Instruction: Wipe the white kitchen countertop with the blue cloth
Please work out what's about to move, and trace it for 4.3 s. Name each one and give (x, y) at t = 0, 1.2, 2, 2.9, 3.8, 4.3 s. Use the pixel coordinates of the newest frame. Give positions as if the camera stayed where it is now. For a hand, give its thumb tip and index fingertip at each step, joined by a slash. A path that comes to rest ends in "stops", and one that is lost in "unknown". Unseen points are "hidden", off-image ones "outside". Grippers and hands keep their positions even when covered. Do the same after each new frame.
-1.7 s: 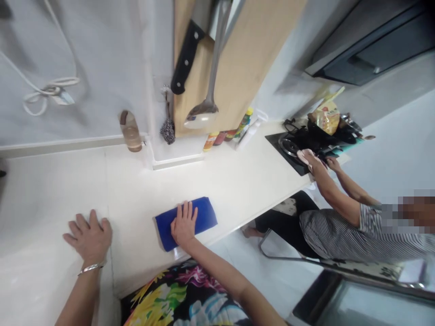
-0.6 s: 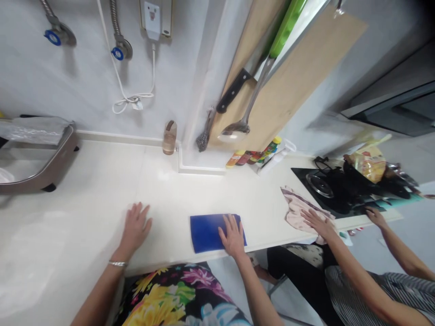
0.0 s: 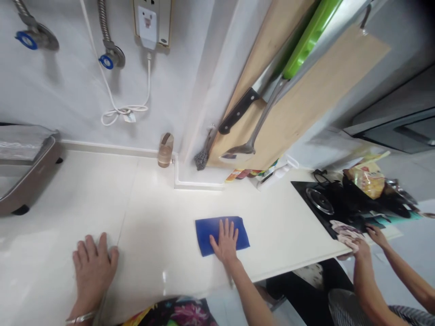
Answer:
blue cloth: (222, 235) (184, 204) (153, 227) (140, 207) (150, 179) (145, 187)
left hand: (114, 250)/(105, 233) (113, 250)/(101, 233) (152, 239)/(154, 222) (163, 203)/(151, 193) (169, 179)/(158, 169) (163, 193)/(158, 179)
right hand: (212, 235)/(221, 221) (172, 206)/(184, 194) (176, 230)/(173, 218) (215, 227)/(215, 217) stops

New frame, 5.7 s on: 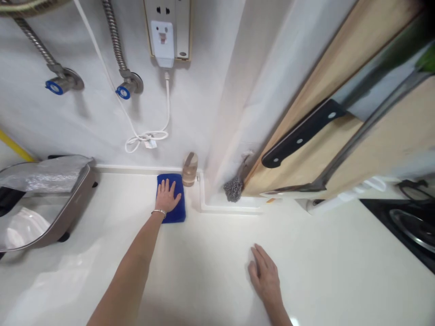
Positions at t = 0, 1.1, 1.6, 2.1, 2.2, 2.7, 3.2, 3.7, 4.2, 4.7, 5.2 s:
blue cloth: (171, 198) (206, 280) (240, 305) (247, 302) (255, 307) outside outside outside outside outside outside
left hand: (179, 194)/(173, 182) (220, 279)/(220, 253) (251, 323)/(259, 298) outside/(243, 297) outside/(251, 301) outside/(320, 323) outside/(316, 324) outside/(226, 325) outside outside/(148, 305) unknown
right hand: (252, 263)/(252, 248) (265, 272)/(261, 257) (257, 296)/(252, 274) (259, 300)/(259, 276) (267, 311)/(268, 286) outside/(340, 318) outside/(333, 316) outside/(243, 302) outside/(168, 324) outside outside

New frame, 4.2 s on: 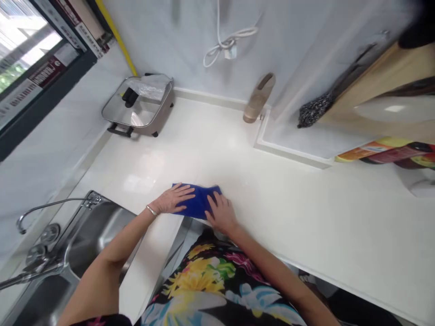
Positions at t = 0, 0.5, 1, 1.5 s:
blue cloth: (196, 201) (200, 197) (206, 202) (218, 211)
left hand: (187, 206)/(196, 195) (200, 198)/(199, 182) unknown
right hand: (208, 212)/(209, 195) (219, 213)/(213, 199) (228, 218)/(221, 205) (249, 230)/(240, 218)

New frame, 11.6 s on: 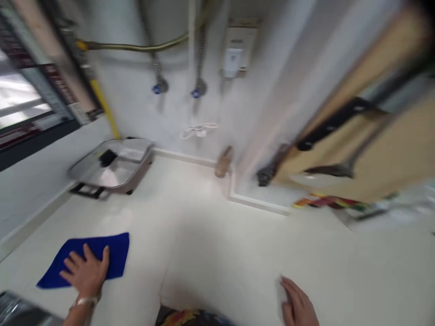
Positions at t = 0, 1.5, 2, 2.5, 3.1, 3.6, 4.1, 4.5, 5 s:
blue cloth: (87, 260) (281, 254) (308, 272) (306, 272) (403, 265) (302, 276) (313, 273) (320, 271) (315, 273)
left hand: (105, 246)/(85, 246) (277, 260)/(281, 245) (237, 259)/(232, 240) (222, 268)/(216, 248) stops

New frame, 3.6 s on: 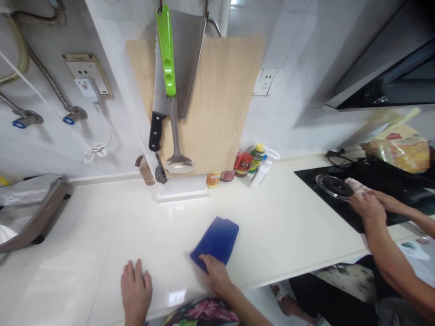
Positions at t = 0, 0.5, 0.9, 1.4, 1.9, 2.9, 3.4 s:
blue cloth: (215, 244) (217, 238) (223, 234) (223, 237) (224, 223) (197, 219) (233, 255)
right hand: (204, 271)/(198, 258) (218, 230)/(217, 229) (216, 235)/(217, 223) (224, 232)/(219, 225) (222, 224)/(219, 214) (192, 222)/(193, 211) (224, 259)/(226, 241)

